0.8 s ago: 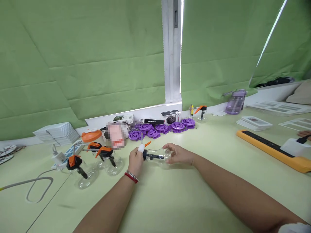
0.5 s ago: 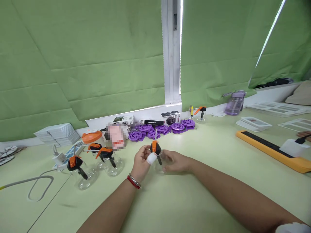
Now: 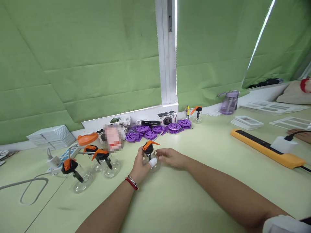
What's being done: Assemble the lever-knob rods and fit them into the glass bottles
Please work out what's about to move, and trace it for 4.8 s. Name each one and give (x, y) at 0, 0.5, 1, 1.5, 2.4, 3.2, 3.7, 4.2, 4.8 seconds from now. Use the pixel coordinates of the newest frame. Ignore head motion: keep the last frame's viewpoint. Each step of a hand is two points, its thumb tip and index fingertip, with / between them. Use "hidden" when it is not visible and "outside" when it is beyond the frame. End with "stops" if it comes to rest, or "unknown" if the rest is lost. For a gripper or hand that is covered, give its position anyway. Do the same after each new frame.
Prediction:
clear spray bottle with black and orange lever head: (152, 157) (151, 168) (147, 169) (147, 168) (146, 168) (145, 156) (152, 154) stops
left hand: (157, 160)/(151, 147) (153, 160)/(152, 150) (150, 153)/(149, 153) (149, 153)/(148, 153) (149, 153)/(148, 153) (138, 145)/(140, 147) (139, 146)/(141, 153) stops
right hand: (160, 157)/(156, 152) (167, 140)/(170, 147) (164, 144)/(167, 147) (164, 144)/(166, 148) (164, 146)/(165, 145) (160, 151)/(159, 152) (161, 145)/(159, 146) (164, 143)/(158, 138) (163, 163)/(156, 139)

